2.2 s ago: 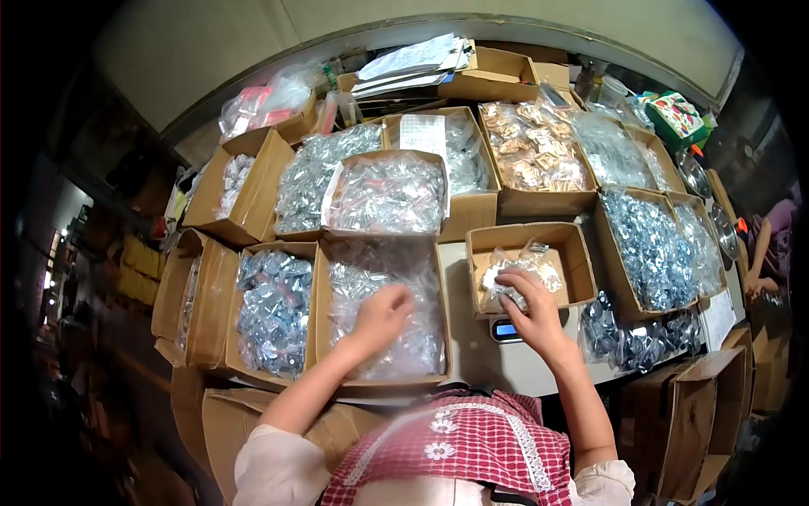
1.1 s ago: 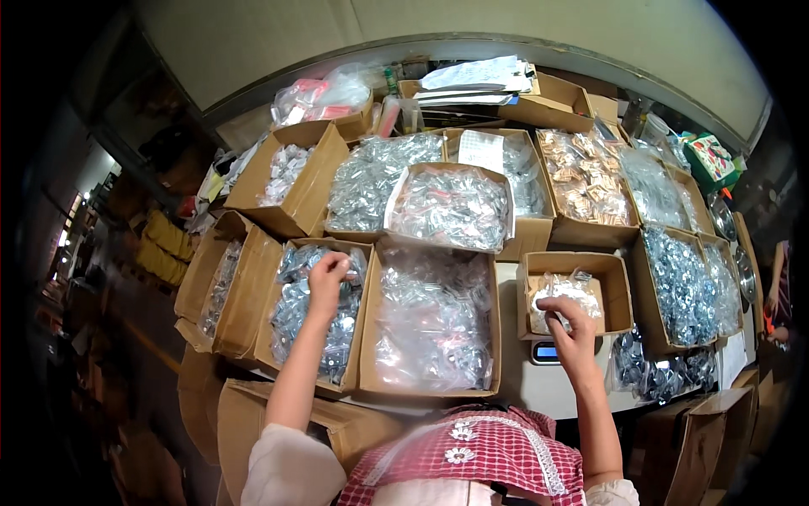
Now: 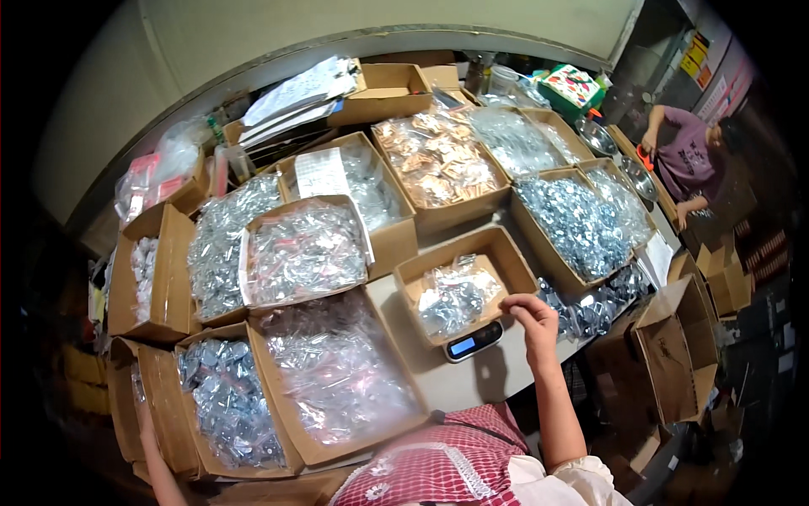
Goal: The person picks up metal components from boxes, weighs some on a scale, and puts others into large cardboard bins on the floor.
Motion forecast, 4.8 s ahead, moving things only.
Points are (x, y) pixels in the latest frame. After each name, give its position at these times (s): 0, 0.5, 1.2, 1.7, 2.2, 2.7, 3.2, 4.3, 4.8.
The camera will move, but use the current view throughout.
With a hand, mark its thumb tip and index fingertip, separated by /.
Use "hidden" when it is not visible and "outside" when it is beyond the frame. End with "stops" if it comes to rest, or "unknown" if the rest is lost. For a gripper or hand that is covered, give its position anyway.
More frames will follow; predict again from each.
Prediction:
small bag of rectangular metal plates: hidden (116, 367) (478, 263) stops
small red-striped bag of metal parts: hidden hidden (334, 251) (329, 263) (407, 325) (445, 291) (437, 286) (436, 276) (450, 271)
bag of bluish metal fittings: hidden hidden hidden hidden hidden (464, 295) (540, 256) (529, 250) (512, 256)
left hand: (147, 403)/(145, 402) (104, 381)/(102, 370) (355, 273)/(346, 253) (340, 258)/(331, 260) (398, 328)/(388, 324) (436, 303)/(435, 298) (444, 303)/(450, 294) (452, 287)/(446, 261) (437, 293)/(441, 271)
right hand: (514, 310)/(506, 304) (529, 305)/(526, 294) (476, 297)/(473, 274) (461, 314)/(455, 277) (506, 263)/(501, 258) (475, 302)/(470, 280) (544, 269)/(544, 245) (532, 262)/(532, 236) (524, 265)/(516, 233)

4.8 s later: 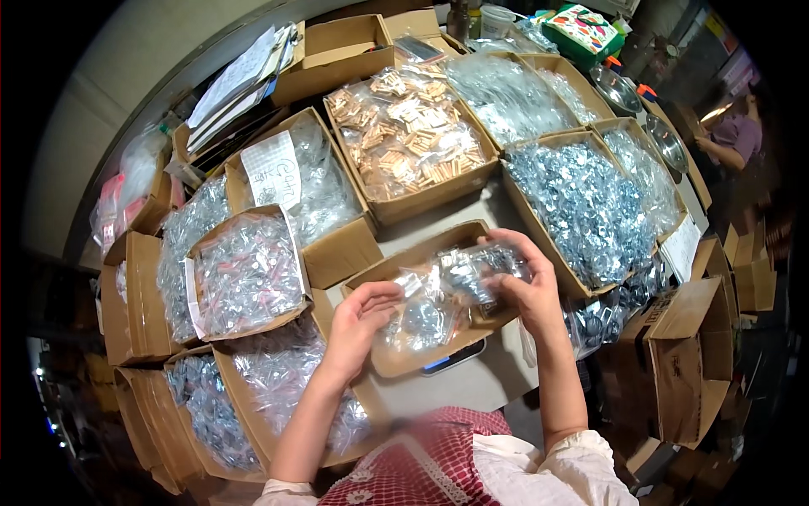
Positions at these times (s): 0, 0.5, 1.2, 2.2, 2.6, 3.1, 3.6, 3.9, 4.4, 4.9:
bag of bluish metal fittings: (487, 268) (475, 297) hidden hidden hidden hidden hidden hidden hidden hidden
left hand: (390, 314)/(397, 285) (427, 315)/(429, 278) (414, 315)/(403, 278) (360, 476)/(354, 465) outside outside outside outside (276, 471)/(262, 465) (276, 444)/(270, 434)
right hand: (502, 280)/(494, 236) (484, 302)/(470, 271) (521, 270)/(512, 257) (532, 369)/(523, 371) (507, 432)/(496, 438) outside outside (308, 483)/(306, 473) (367, 471)/(337, 444) (355, 476)/(328, 452)

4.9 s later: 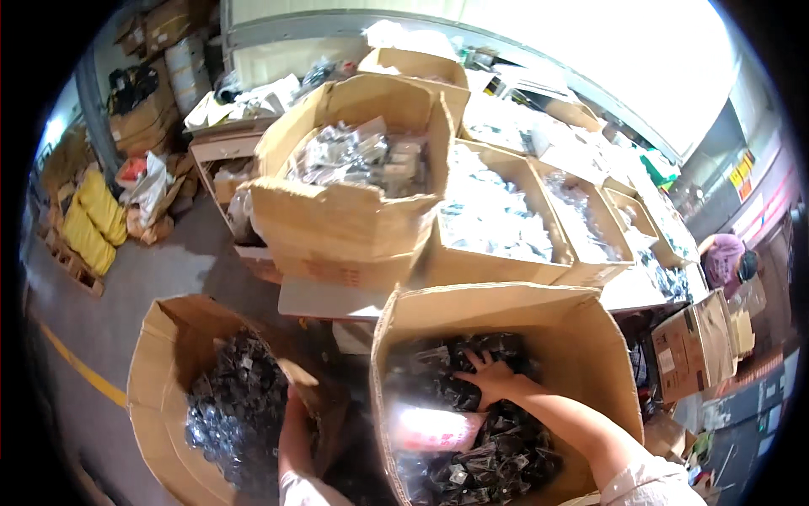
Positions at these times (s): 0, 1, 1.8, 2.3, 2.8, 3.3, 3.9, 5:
clear bag of black parts: hidden (754, 320) (718, 274) (699, 223) (734, 226) (730, 254) (706, 234) (716, 246)
zip bag of dark round caps: hidden hidden (682, 262) (665, 249) (739, 241) (732, 254) (705, 236) (716, 248)
left hand: (314, 381)/(308, 367) (720, 357)/(682, 334) (692, 300)/(673, 278) (678, 244)/(661, 228) (710, 240)/(701, 229) (711, 252)/(710, 264) (698, 227)/(697, 231) (706, 287)/(708, 290)
right hand: (484, 410)/(456, 375) (706, 392)/(729, 347) (708, 297)/(708, 288) (654, 285)/(649, 276) (733, 254)/(729, 245) (725, 258)/(721, 254) (697, 339)/(696, 342) (707, 334)/(707, 337)

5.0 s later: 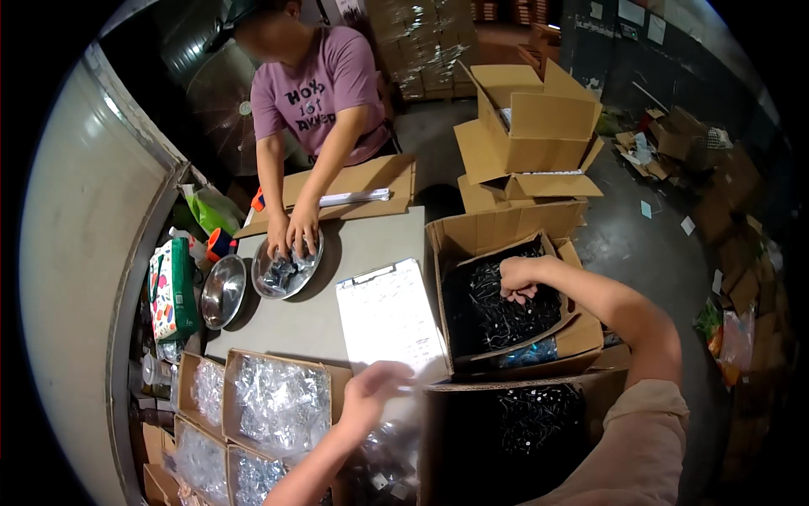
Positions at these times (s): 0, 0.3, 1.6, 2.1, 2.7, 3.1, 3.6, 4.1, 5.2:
black hex key: (509, 288) (519, 234) (469, 335) (330, 400) (329, 438) (368, 425) (304, 298) hidden hidden
black hex key: hidden hidden hidden hidden (499, 426) (378, 365) (316, 314) hidden hidden
left hand: (397, 383)/(407, 370) (436, 349)/(443, 331) (460, 343)/(468, 321) (353, 410)/(375, 390) (350, 449)/(371, 441) (384, 443)/(415, 423) (293, 282)/(299, 280) (271, 231)/(275, 217) (415, 430)/(403, 410)
right hand: (508, 294)/(516, 299) (535, 260)/(534, 268) (476, 360)/(492, 352) (511, 429)/(505, 422) (500, 440)/(512, 442) (376, 403)/(393, 404) (516, 408)/(510, 391) (730, 421)/(727, 412) (692, 414)/(691, 415)

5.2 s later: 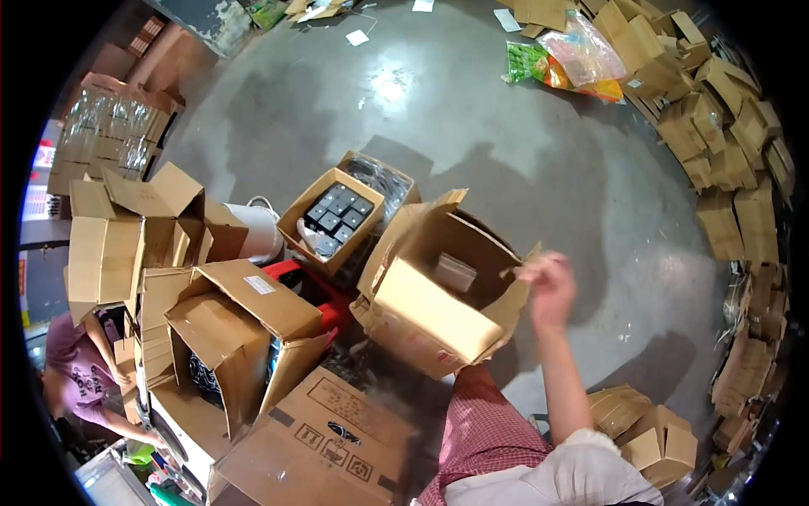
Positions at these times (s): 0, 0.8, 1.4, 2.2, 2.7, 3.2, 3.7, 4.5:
clear bag of shiny metal brackets: hidden hidden hidden (220, 487) (172, 476) (172, 476) hidden hidden
left hand: (256, 495)/(241, 490) (228, 486)/(219, 482) outside outside/(214, 501) (176, 476)/(168, 463) outside outside outside
right hand: (544, 265)/(542, 270) (487, 314)/(481, 314) (481, 348)/(482, 348) outside (271, 504)/(265, 492) outside outside outside

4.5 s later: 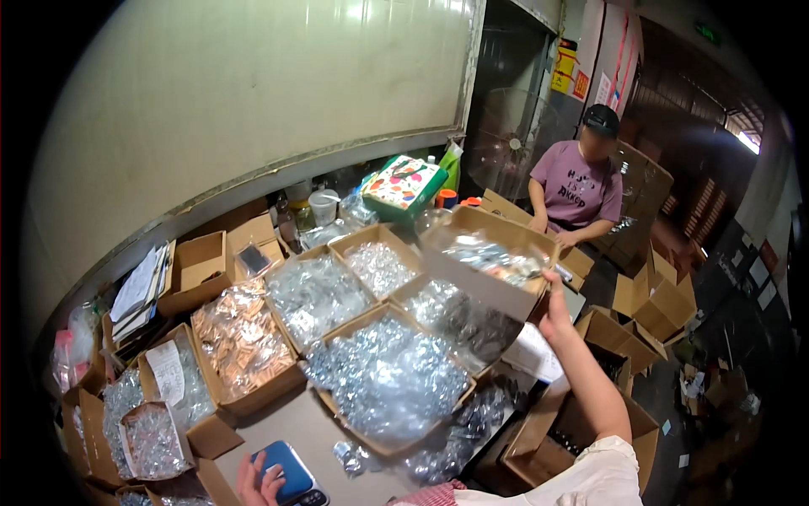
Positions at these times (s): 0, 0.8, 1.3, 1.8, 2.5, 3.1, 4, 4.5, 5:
small shallow cardboard tray: (490, 257) (534, 226) (386, 318) (274, 448) (268, 464) stops
small bag of white parts: hidden hidden hidden hidden hidden (106, 462) (124, 414) (282, 479) (282, 479)
small bag of silver screws: hidden hidden hidden hidden hidden hidden (124, 381) (274, 452) (274, 452)
clear bag of grey metal parts: hidden hidden hidden hidden hidden hidden hidden (188, 358) (249, 413)
left hand: (245, 465)/(249, 455) (256, 502)/(247, 493) (274, 475)/(243, 445) (242, 472)/(239, 458) (128, 456)/(117, 443) (104, 465)/(100, 460) (112, 387)/(116, 387) (197, 369)/(193, 353) (240, 397)/(244, 394)
right hand: (546, 269)/(525, 272) (538, 247)/(539, 221) (459, 295)/(453, 268) (318, 421)/(316, 423) (384, 378)/(388, 357) (395, 378)/(397, 364) (419, 376)/(411, 366) (402, 388)/(393, 382) (405, 387)/(397, 384)

